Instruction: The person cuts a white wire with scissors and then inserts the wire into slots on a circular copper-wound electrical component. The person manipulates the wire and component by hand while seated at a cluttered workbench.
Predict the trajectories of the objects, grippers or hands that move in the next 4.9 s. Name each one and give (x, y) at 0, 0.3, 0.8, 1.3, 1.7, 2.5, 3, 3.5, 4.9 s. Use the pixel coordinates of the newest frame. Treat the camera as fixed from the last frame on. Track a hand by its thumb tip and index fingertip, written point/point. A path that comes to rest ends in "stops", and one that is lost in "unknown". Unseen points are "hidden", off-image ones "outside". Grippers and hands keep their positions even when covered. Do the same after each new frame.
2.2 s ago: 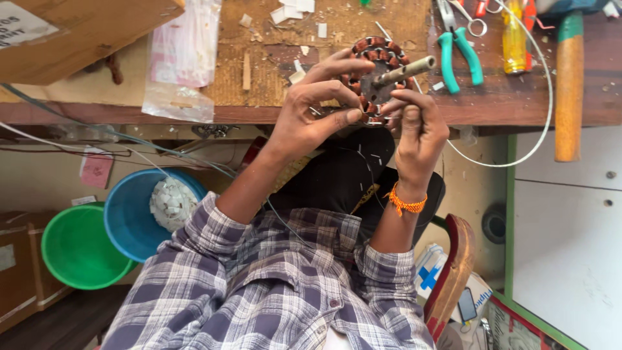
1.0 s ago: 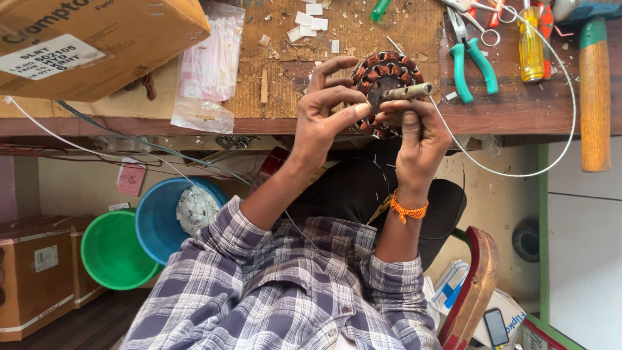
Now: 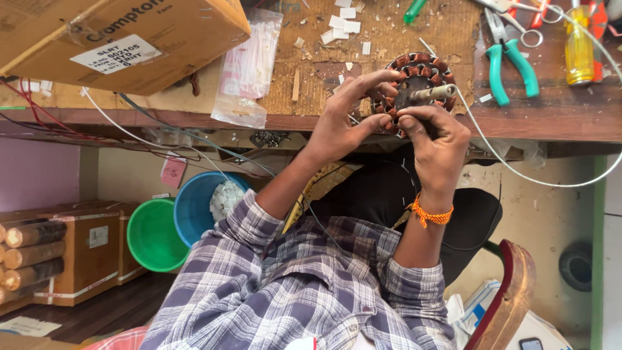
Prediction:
short white wire sleeve: hidden hidden hidden (356, 121) (358, 97) (390, 110) stops
left hand: (389, 121)/(392, 80) (382, 122)/(386, 109) (368, 114)/(378, 107) (350, 124)/(352, 111) (351, 97)/(354, 86) (385, 117)/(389, 103) (381, 118)/(390, 105) (380, 118)/(388, 109) (388, 118)/(393, 105)
right hand: (400, 117)/(403, 111) (390, 119)/(396, 114) (390, 122)/(394, 119) (399, 117)/(405, 115) (396, 116)/(401, 117) (409, 121)/(418, 122) (407, 125)/(421, 111) (404, 125)/(418, 108) (399, 113)/(407, 114)

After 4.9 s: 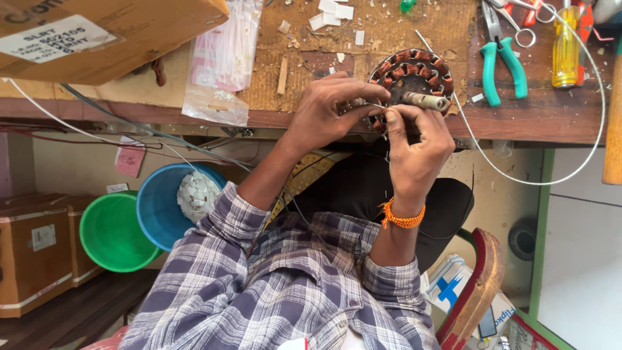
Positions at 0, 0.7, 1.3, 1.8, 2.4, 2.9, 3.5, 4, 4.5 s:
short white wire sleeve: (378, 106) (375, 107) (374, 111) (380, 117) (384, 117) (388, 117) hidden hidden hidden
left hand: (376, 112)/(382, 99) (378, 117)/(381, 106) (378, 122)/(379, 106) (371, 120)/(374, 108) (378, 130)/(381, 116) (374, 116)/(376, 104) (395, 124)/(397, 120) (417, 127)/(427, 114) (415, 125)/(432, 115)
right hand: (388, 108)/(396, 109) (392, 120)/(400, 114) (391, 120)/(399, 112) (394, 126)/(406, 119) (382, 128)/(393, 120) (395, 123)/(403, 121) (391, 124)/(403, 115) (423, 122)/(426, 117) (405, 120)/(415, 118)

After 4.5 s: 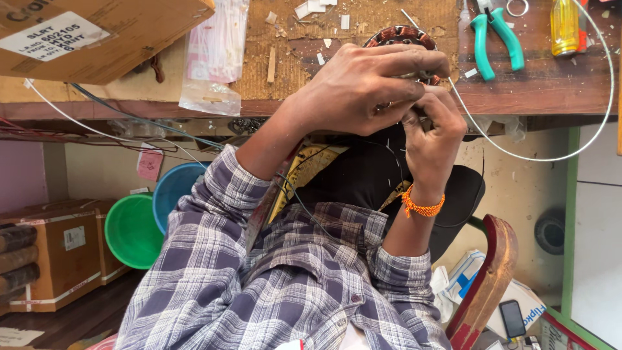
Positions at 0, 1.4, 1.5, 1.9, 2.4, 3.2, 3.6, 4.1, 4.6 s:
short white wire sleeve: hidden hidden hidden hidden hidden (423, 100) (416, 96) (413, 97) (421, 115)
left hand: (407, 105)/(423, 93) (410, 106)/(420, 93) (409, 108)/(421, 93) (408, 110)/(419, 98) (411, 111)/(421, 95) (404, 113)/(413, 97) (407, 117)/(407, 84) (405, 121)/(418, 79) (417, 128)/(423, 100)
right hand: (399, 102)/(409, 99) (393, 129)/(413, 107) (390, 128)/(409, 112) (417, 94)/(426, 93) (430, 94)/(456, 81) (441, 96)/(449, 101) (446, 97)/(456, 104) (449, 99)/(455, 105) (460, 104)/(468, 110)

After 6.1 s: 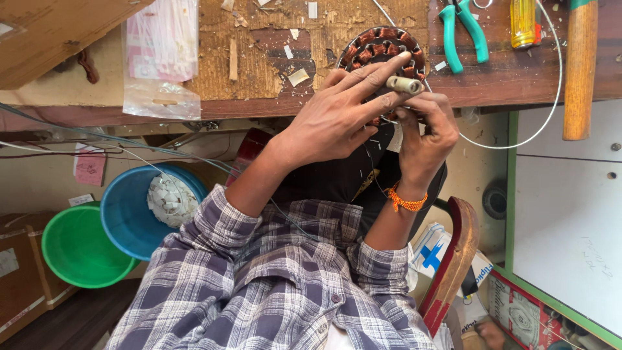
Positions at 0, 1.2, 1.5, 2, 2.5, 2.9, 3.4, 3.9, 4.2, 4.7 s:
copper-wound stator with metal shaft: (381, 75) (381, 75) (379, 76) (376, 78) (380, 79) (384, 85) stops
left hand: (373, 129)/(402, 93) (389, 136)/(409, 104) (400, 134)/(410, 111) (385, 135)/(399, 113) (381, 121)/(397, 100) (389, 160)/(395, 107) (384, 158)/(401, 102) (365, 142)/(407, 104) (359, 146)/(407, 113) (360, 152)/(411, 115)
right hand: (394, 102)/(404, 97) (425, 103)/(426, 115) (426, 106)/(423, 117) (417, 112)/(409, 123) (424, 109)/(415, 103) (413, 119)/(418, 109) (400, 131)/(409, 120) (395, 111)/(408, 106) (397, 113)/(409, 110) (398, 117)/(406, 104)

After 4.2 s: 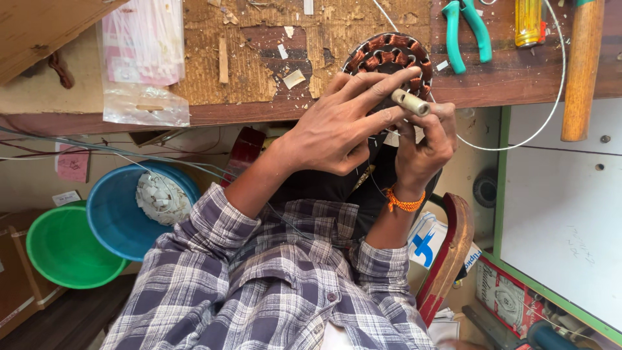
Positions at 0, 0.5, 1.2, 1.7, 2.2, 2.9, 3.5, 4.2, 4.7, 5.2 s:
copper-wound stator with metal shaft: (387, 80) (387, 82) (385, 74) (372, 74) (364, 64) (364, 60) stops
short white wire sleeve: hidden hidden hidden (380, 115) (370, 106) (373, 108) (375, 110) (377, 109) (379, 109) (385, 105)
left hand: (356, 145)/(406, 113) (357, 151)/(410, 115) (377, 136)/(397, 101) (377, 129)/(394, 102) (366, 117)/(394, 57) (356, 114)/(393, 69) (374, 121)/(384, 91) (378, 125)/(390, 103) (378, 122)/(383, 101) (383, 119)/(393, 98)
right hand: (394, 111)/(408, 108) (397, 115)/(405, 102) (404, 105)/(411, 105) (397, 110)/(405, 114) (394, 95)/(381, 112) (400, 86)/(390, 104) (412, 108)/(396, 121) (418, 107)/(401, 119) (421, 110)/(403, 121) (426, 104)/(406, 115)

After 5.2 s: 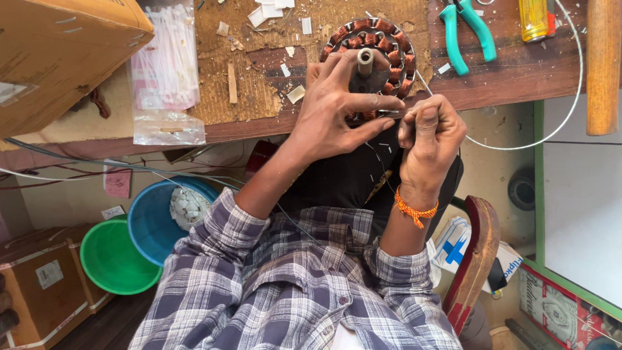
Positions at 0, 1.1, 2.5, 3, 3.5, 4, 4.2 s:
copper-wound stator with metal shaft: (367, 68) (387, 76) (395, 77) (388, 81) (378, 83) stops
short white wire sleeve: (391, 112) (403, 110) hidden hidden (407, 123) stops
left hand: (390, 126)/(398, 104) (398, 132)/(416, 80) (409, 132)/(406, 103) (396, 140)/(407, 107) (402, 137)/(407, 110) (405, 132)/(401, 115) (404, 132)/(400, 115)
right hand: (431, 108)/(414, 120) (407, 112)/(419, 97) (421, 111)/(433, 110) (431, 103)/(436, 110) (429, 104)/(433, 110) stops

